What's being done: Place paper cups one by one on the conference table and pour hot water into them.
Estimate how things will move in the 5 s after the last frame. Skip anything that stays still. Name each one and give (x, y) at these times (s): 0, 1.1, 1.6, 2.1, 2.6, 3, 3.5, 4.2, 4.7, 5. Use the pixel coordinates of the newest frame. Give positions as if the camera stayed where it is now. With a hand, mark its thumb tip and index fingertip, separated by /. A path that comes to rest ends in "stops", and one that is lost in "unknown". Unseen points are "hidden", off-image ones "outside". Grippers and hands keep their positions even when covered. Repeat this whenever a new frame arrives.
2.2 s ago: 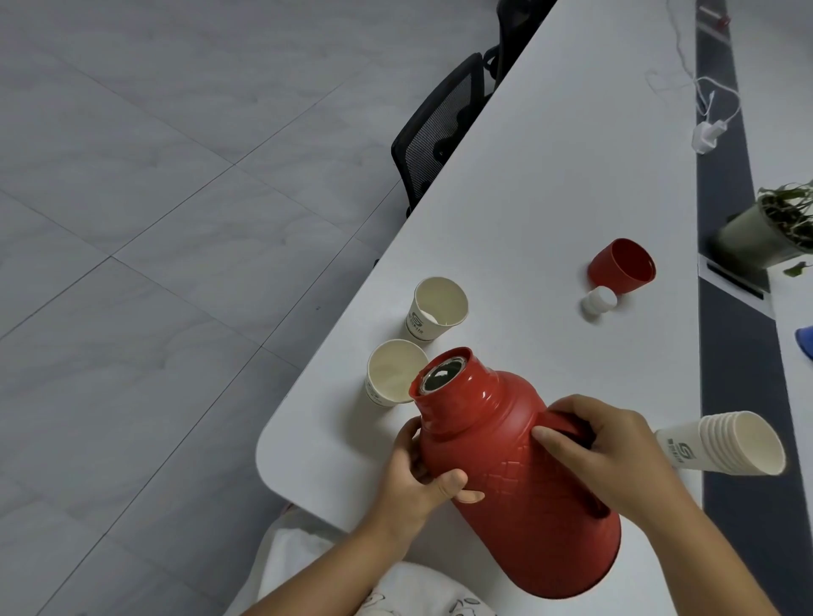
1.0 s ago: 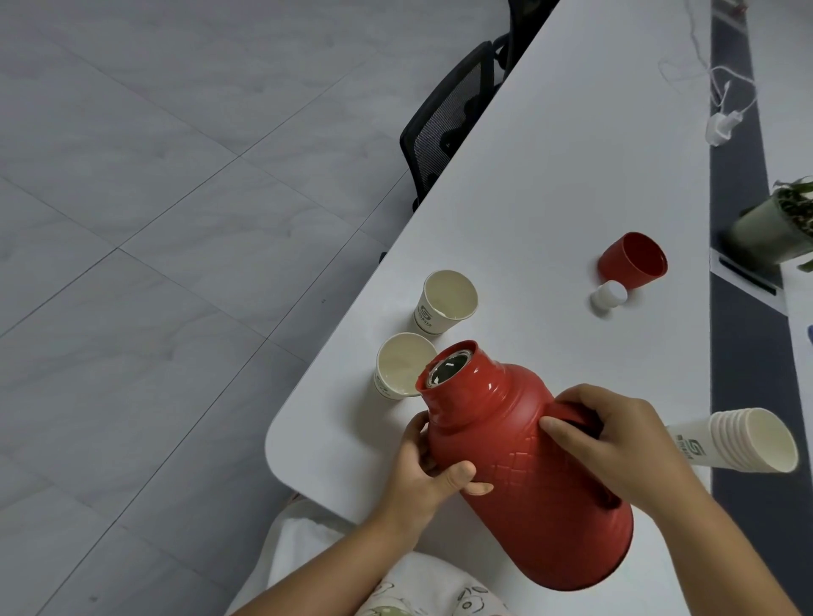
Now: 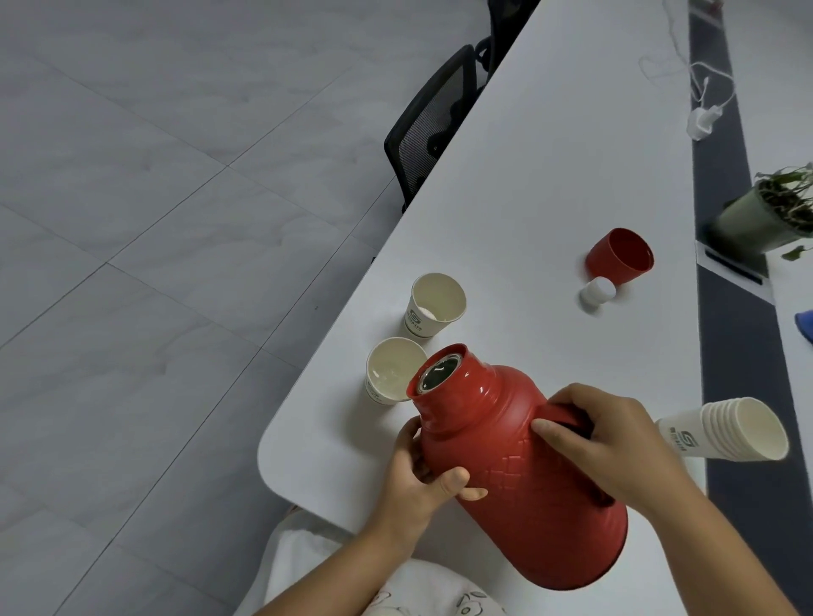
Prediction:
red thermos flask: (518, 469) (596, 344) (574, 240) (569, 222) stops
stack of paper cups: (725, 431) (725, 431) (725, 431) (725, 431) (755, 446) (739, 473) (752, 476) (736, 459) (744, 455) (754, 453)
left hand: (487, 495)/(449, 419) (615, 382)/(604, 282) (576, 263)/(589, 194) (587, 238)/(585, 182) (680, 396)/(682, 367) (739, 483)/(716, 421) (723, 479)/(721, 443) (721, 483)/(713, 444) (732, 486)/(716, 438) (663, 454)/(648, 404)
right hand: (524, 419)/(536, 424) (649, 396)/(670, 390) (616, 270)/(633, 267) (605, 255)/(606, 249) (749, 440)/(773, 435) (793, 497)/(797, 484) (796, 512)/outside outside outside outside

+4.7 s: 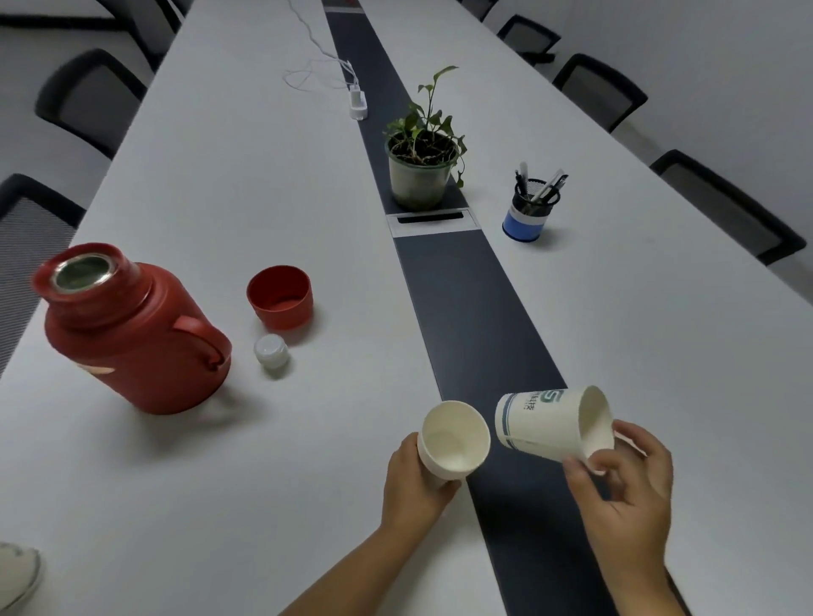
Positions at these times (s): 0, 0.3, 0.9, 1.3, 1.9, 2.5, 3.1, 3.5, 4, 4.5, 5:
red thermos flask: (136, 333) (136, 333) (136, 333) (136, 333) (136, 333) (133, 331) (83, 428) outside outside outside outside
white paper cup: (554, 423) (505, 468) (128, 550) (116, 532) stops
left hand: (467, 479)/(436, 432) (373, 510)/(341, 459) outside outside outside (105, 366)/(72, 310) (19, 496)/outside outside/(21, 594) outside outside outside
right hand: (552, 458)/(576, 465) (487, 515)/(533, 523) outside/(114, 499) (67, 595)/(98, 488) (186, 494)/(210, 414) (207, 349)/(191, 348) (169, 411)/(199, 419) (150, 558)/(149, 578) (118, 611)/outside (118, 600)/(101, 615) (116, 596)/(104, 606)

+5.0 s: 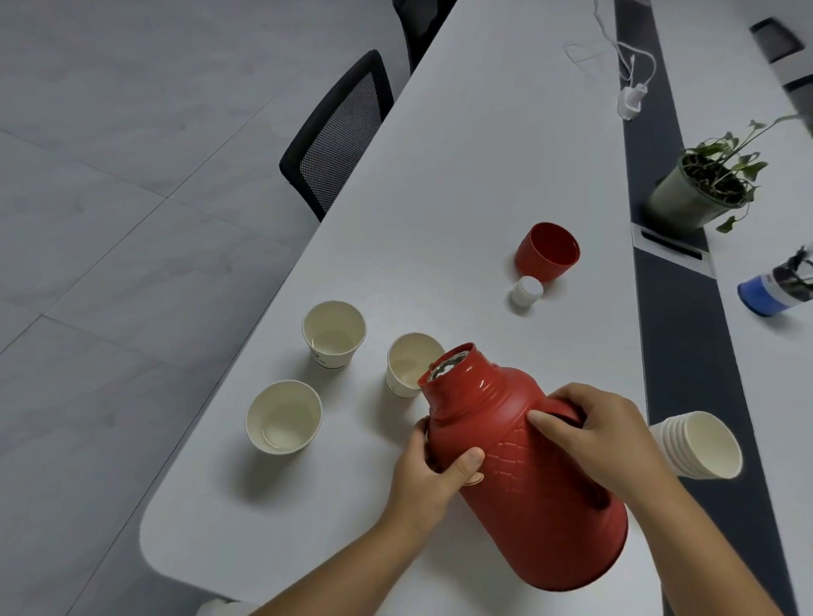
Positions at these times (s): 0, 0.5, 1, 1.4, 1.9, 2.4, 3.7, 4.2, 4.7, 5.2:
red thermos flask: (525, 469) (527, 469) (528, 468) (530, 469) (530, 469) (531, 468) (521, 454) (543, 376) (503, 257) (483, 254)
left hand: (489, 447)/(458, 420) (489, 455)/(460, 421) (489, 448)/(460, 420) (486, 458)/(464, 421) (487, 453)/(463, 422) (480, 451)/(460, 421) (506, 474)/(451, 405) (561, 418)/(523, 320) (510, 283)/(513, 202) (484, 276)/(463, 223)
right hand: (523, 410)/(536, 413) (525, 410)/(535, 414) (525, 409)/(534, 411) (528, 408)/(537, 410) (525, 407)/(537, 410) (525, 405)/(535, 408) (552, 434)/(549, 424) (596, 411)/(615, 421) (533, 296)/(548, 301) (518, 293)/(529, 292)

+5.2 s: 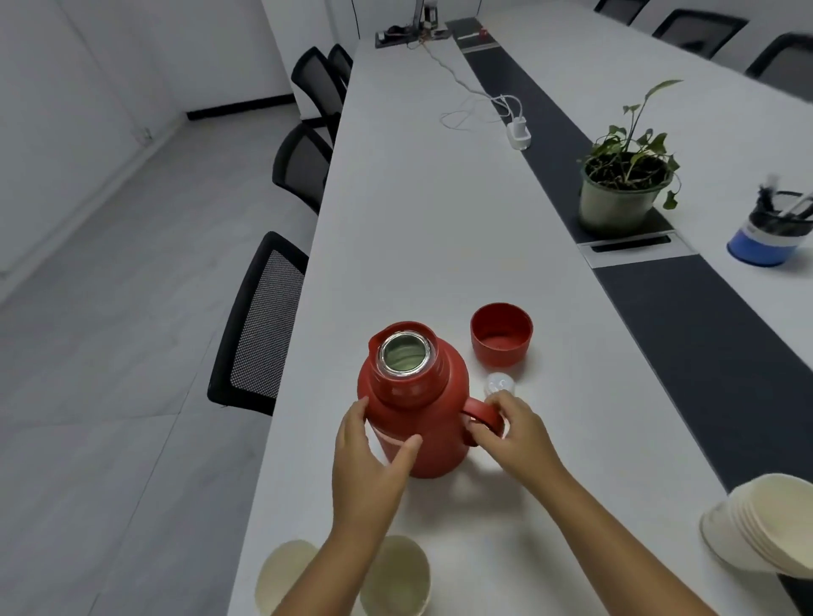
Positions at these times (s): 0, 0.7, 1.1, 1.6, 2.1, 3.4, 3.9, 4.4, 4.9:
stack of paper cups: (762, 525) (786, 529) (795, 593) (758, 602) (714, 548) (757, 501) stops
left hand: (417, 440)/(372, 391) (801, 594)/(722, 481) outside/(767, 516) outside/(720, 534) (759, 594)/(664, 486) outside outside outside (425, 445)/(380, 384)
right hand: (470, 426)/(478, 426) outside/(797, 535) outside outside outside outside outside outside/(487, 595) (466, 422)/(476, 428)

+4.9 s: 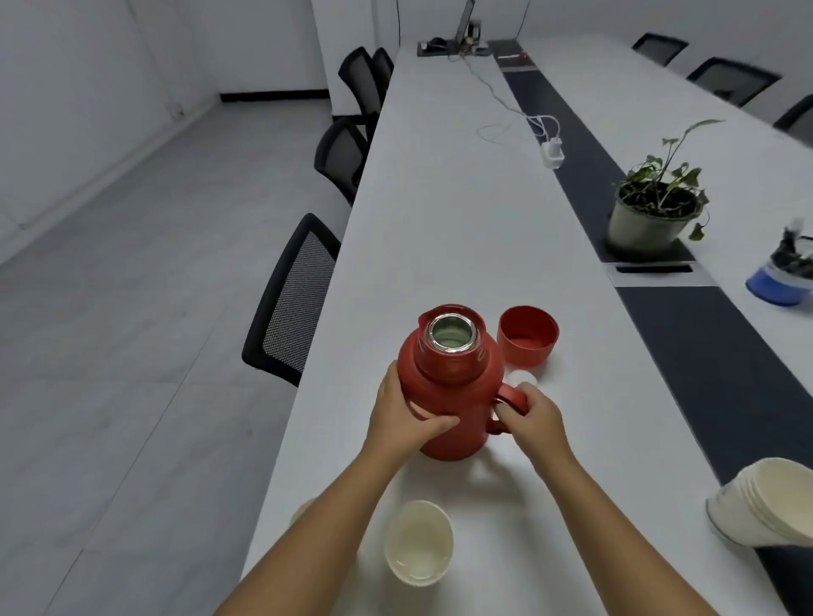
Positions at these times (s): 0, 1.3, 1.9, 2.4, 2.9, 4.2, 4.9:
red thermos flask: (452, 382) outside outside outside outside outside outside
left hand: (460, 420)/(419, 362) outside outside outside outside outside outside
right hand: (495, 407)/(506, 413) outside outside outside outside outside outside

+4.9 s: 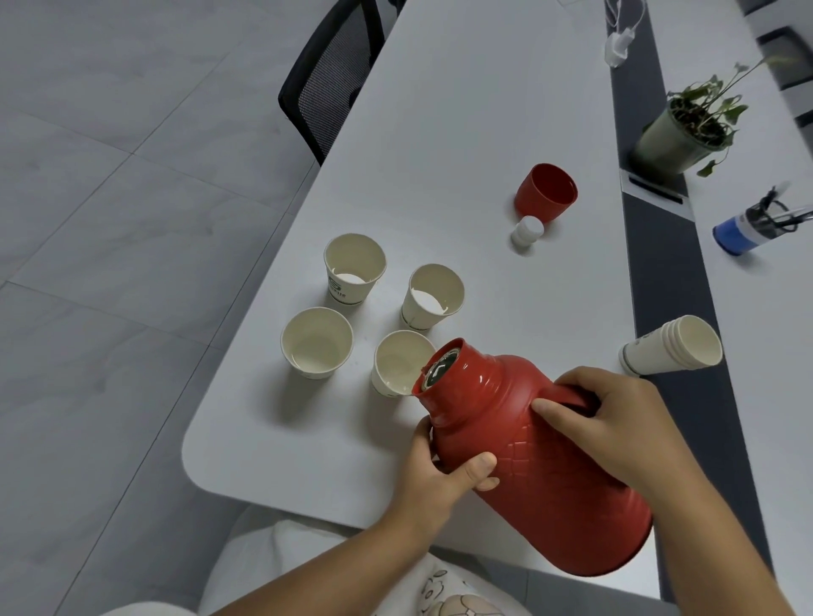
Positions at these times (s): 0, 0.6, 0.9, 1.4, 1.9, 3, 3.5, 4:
red thermos flask: (533, 456) (534, 455) (534, 454) (525, 440) (568, 341) (509, 205) stops
stack of paper cups: (672, 347) (672, 347) (672, 347) (672, 347) (672, 347) (672, 347) (675, 349) (649, 360)
left hand: (489, 457)/(465, 417) (495, 463)/(469, 416) (507, 467)/(468, 412) (522, 489)/(465, 396) (605, 373)/(575, 273) (548, 269)/(542, 233) (658, 364)/(645, 319) (666, 386)/(671, 321)
right hand: (530, 400)/(540, 398) (531, 396)/(539, 390) (529, 393)/(537, 388) (550, 415)/(571, 424) (626, 340)/(625, 369) (624, 294)/(623, 279) (690, 366)/(689, 351) (684, 377)/(667, 373)

